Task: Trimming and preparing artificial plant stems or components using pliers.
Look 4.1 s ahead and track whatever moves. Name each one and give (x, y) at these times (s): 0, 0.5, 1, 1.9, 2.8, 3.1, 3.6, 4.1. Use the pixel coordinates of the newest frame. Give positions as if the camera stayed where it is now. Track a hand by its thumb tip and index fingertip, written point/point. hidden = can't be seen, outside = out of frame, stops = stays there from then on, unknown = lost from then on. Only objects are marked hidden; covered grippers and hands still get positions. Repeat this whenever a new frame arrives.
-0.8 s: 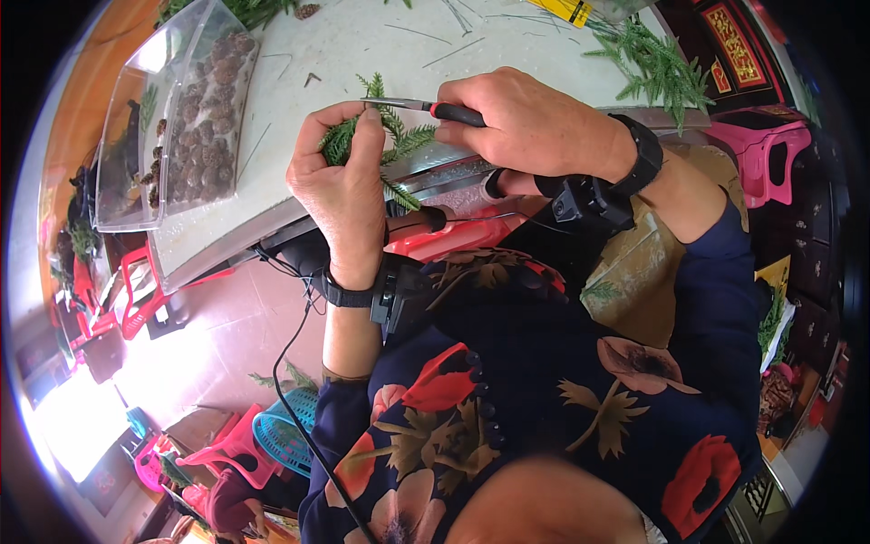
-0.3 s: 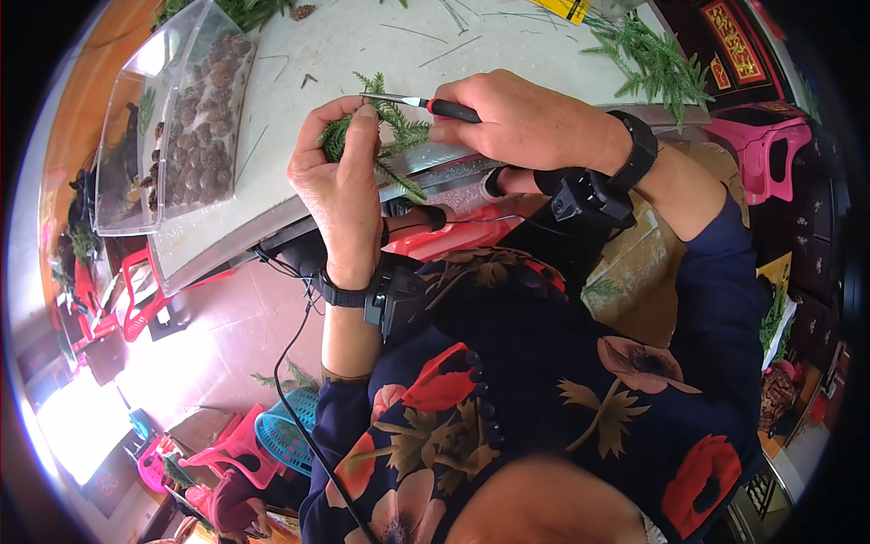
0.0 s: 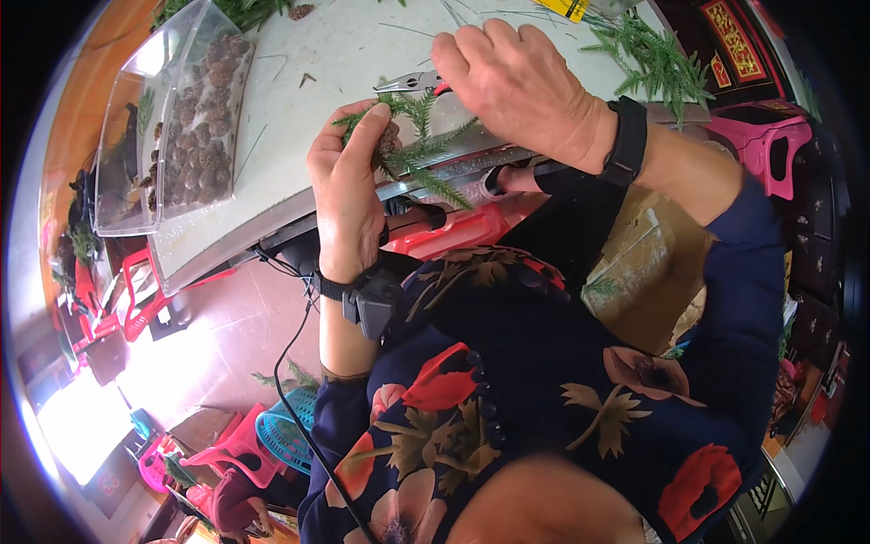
red and black needle-nose pliers: (438, 82) (425, 75) (439, 94) (443, 108) (444, 110) (439, 105) (435, 44) (427, 66)
artificial fir sprig with pine cones: (394, 136) (379, 120) (392, 125) (399, 132) (406, 139) (400, 135) (386, 124) (382, 125)
left hand: (379, 106)/(381, 102) (370, 103)/(368, 98) (382, 108)/(383, 103) (380, 107)/(388, 113) (391, 121)/(393, 120) (393, 115)/(388, 116) (364, 112)/(362, 105) (365, 120)/(362, 111)
right hand: (465, 82)/(451, 52) (467, 89)/(441, 65) (484, 132)/(455, 118) (497, 164)/(463, 148) (492, 133)/(479, 107) (485, 124)/(473, 98) (433, 92)/(435, 67) (406, 105)/(422, 73)

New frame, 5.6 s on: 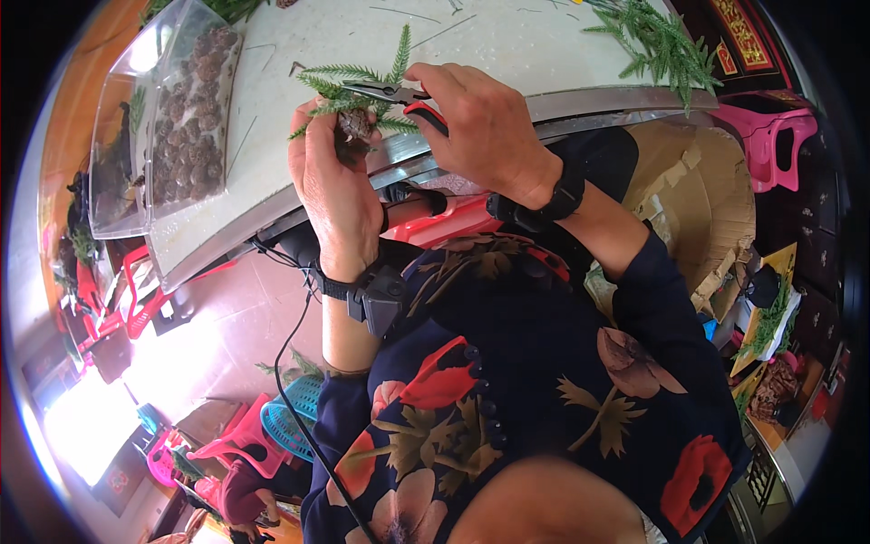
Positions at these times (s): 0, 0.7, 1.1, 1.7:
red and black needle-nose pliers: (406, 98) (433, 98) (443, 83) (438, 105)
artificial fir sprig with pine cones: (359, 112) (378, 149) (389, 134) (397, 146)
left hand: (322, 106)/(334, 98) (339, 108)/(364, 111) (357, 100)/(377, 106) (416, 139)/(397, 111)
right hand: (429, 117)/(416, 77) (447, 66)/(424, 39) (461, 60)/(441, 24) (450, 76)/(428, 41)

